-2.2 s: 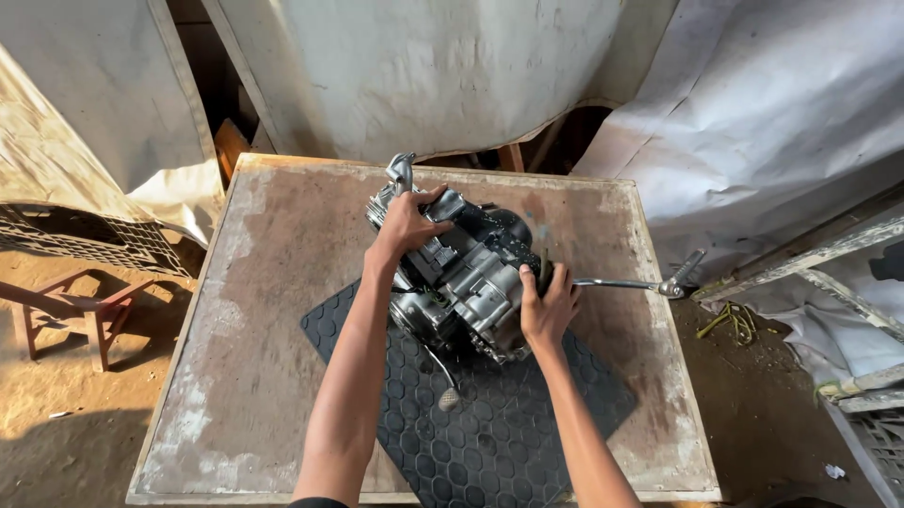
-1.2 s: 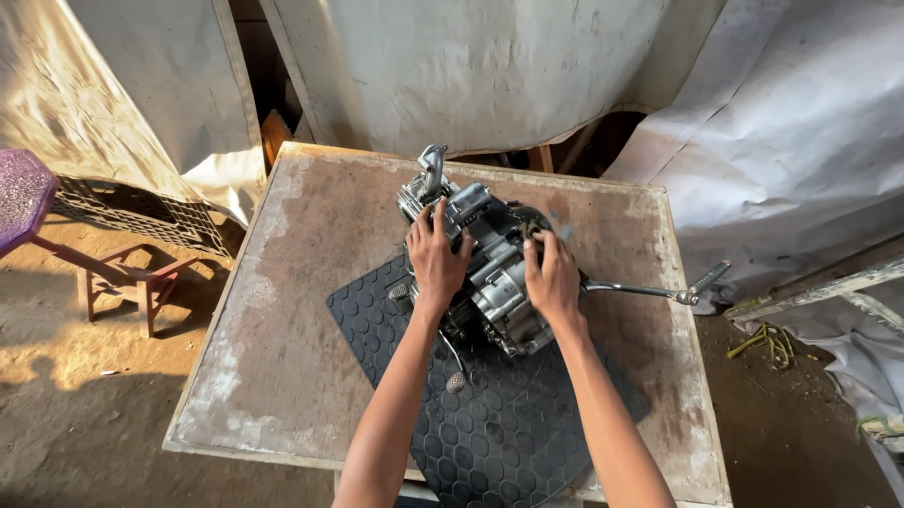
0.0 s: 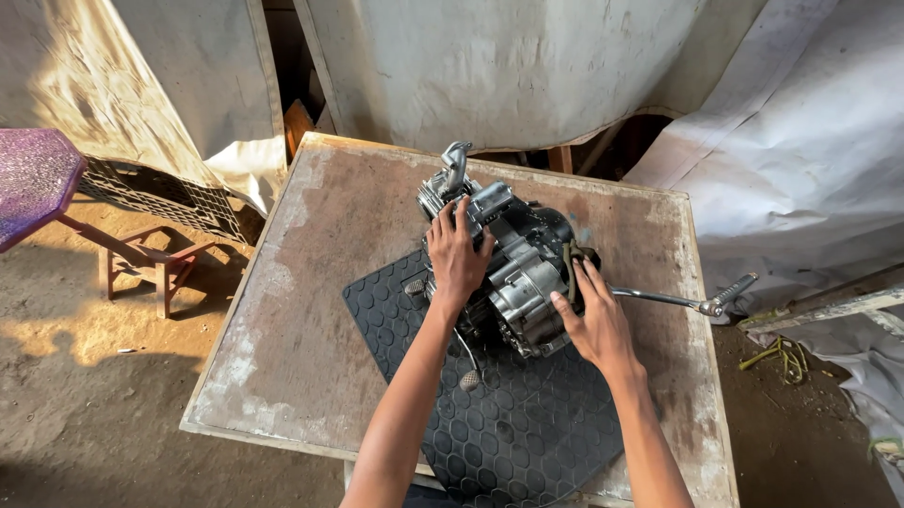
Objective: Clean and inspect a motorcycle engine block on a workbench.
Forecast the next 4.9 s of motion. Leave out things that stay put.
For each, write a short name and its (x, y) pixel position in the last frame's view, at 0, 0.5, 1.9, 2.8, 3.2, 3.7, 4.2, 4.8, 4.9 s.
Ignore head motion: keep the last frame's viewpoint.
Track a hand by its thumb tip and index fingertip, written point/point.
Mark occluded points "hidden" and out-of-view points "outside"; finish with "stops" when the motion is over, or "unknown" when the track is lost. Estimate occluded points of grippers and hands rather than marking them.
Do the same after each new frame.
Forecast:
olive green cleaning cloth: (579, 268) (551, 228) (562, 244) (550, 218) (559, 229) (585, 273) (558, 223) (589, 261) (593, 282)
right hand: (553, 295)/(572, 262) (527, 241)/(543, 221) (546, 261)/(556, 243) (526, 228)/(542, 211) (547, 248)/(553, 229) (569, 301)/(576, 274) (541, 239)/(539, 220) (583, 286)/(583, 268) (584, 302)/(582, 287)

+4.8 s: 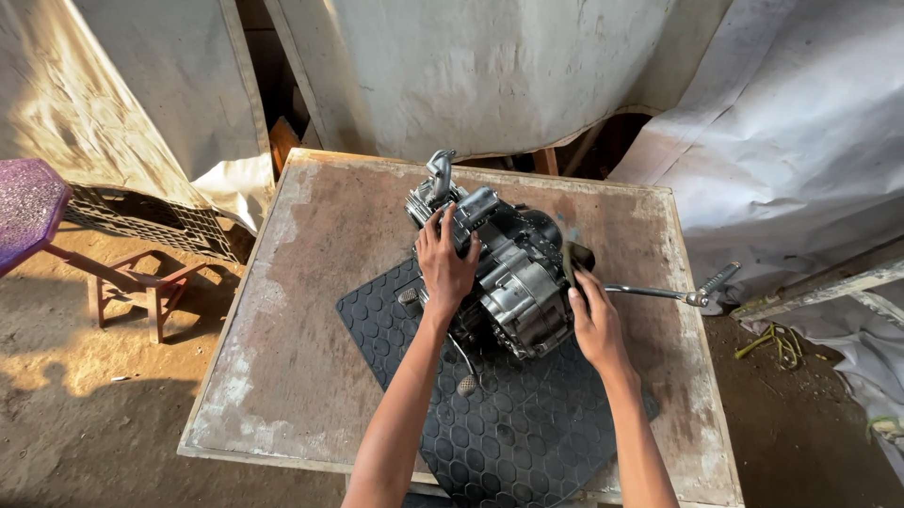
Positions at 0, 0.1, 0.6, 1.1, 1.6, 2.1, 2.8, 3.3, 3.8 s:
olive green cleaning cloth: (576, 262) (582, 284) (575, 289) (525, 286) (555, 262) (536, 288) (535, 263) (545, 289) (542, 267)
right hand: (572, 288)/(571, 270) (574, 304)/(572, 289) (565, 294)/(569, 291) (572, 260)/(576, 257) (607, 218)/(618, 213) (544, 268)/(546, 253) (507, 229)/(520, 209) (533, 284)/(540, 250) (510, 259)/(555, 202)

